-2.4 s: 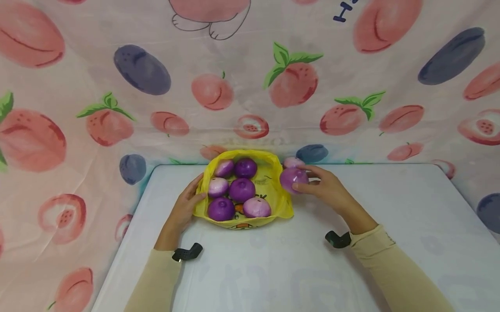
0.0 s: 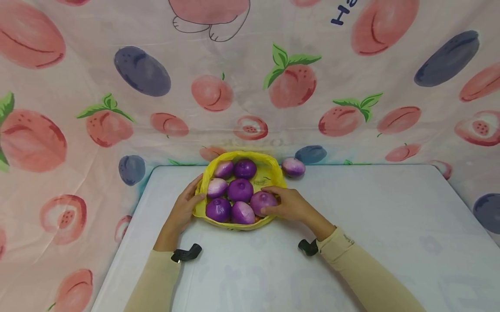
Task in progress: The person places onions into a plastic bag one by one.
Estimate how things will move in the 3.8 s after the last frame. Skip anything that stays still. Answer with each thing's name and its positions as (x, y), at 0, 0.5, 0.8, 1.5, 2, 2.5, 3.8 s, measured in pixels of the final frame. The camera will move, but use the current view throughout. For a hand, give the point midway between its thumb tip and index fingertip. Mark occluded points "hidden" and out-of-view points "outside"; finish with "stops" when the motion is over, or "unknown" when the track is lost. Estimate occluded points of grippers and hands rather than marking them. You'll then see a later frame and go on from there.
right hand: (262, 200) (268, 191) (274, 184) (288, 170) (295, 164) (293, 165) (296, 172)

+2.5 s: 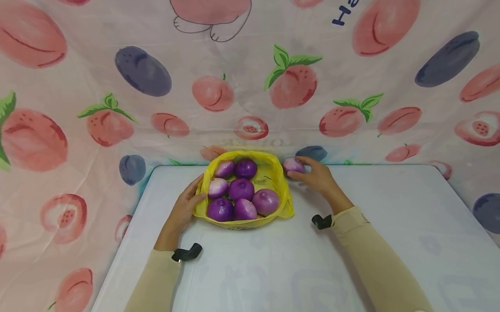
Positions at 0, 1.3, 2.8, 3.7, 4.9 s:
small purple-and-white onion: (294, 167) (296, 173) (268, 174) (265, 177) (262, 181)
right hand: (293, 165) (297, 172) (267, 174) (264, 177) (260, 180)

